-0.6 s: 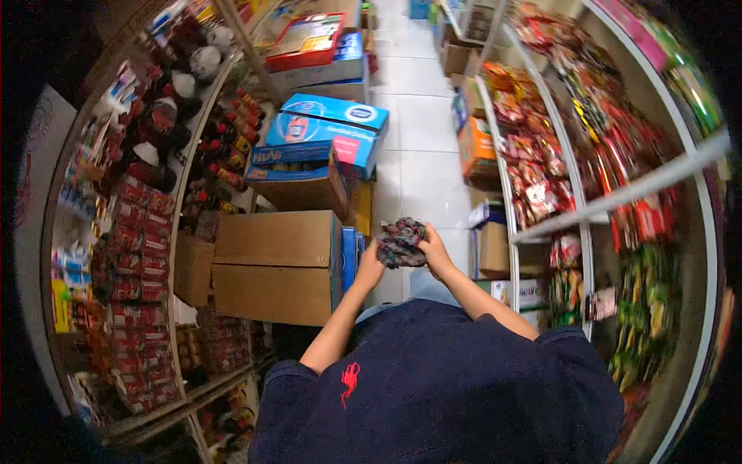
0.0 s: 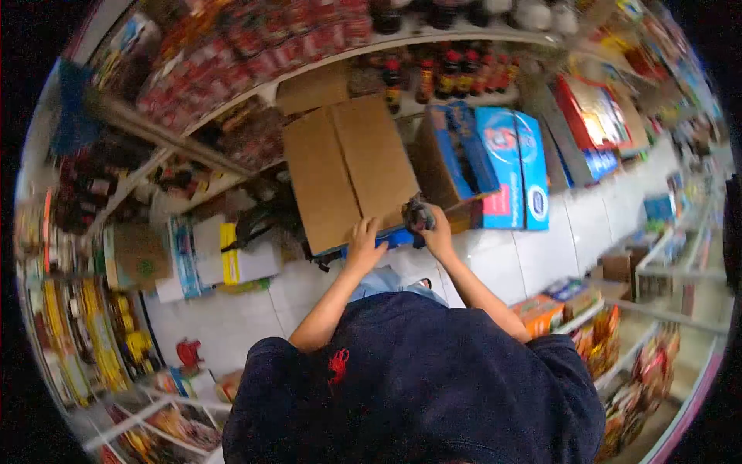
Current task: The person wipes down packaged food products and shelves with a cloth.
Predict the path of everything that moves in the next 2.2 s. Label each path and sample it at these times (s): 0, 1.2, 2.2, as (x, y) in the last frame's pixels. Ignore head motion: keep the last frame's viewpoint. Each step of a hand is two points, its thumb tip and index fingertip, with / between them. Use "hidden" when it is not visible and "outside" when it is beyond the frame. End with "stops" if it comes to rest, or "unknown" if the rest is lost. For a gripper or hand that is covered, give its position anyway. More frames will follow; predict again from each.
dark patterned cloth: (419, 216) (363, 148) (365, 185)
left hand: (390, 246)/(381, 218) (380, 251)/(361, 222) (375, 233)/(354, 221)
right hand: (416, 228)/(421, 207) (358, 163)/(351, 145) (365, 197)/(349, 181)

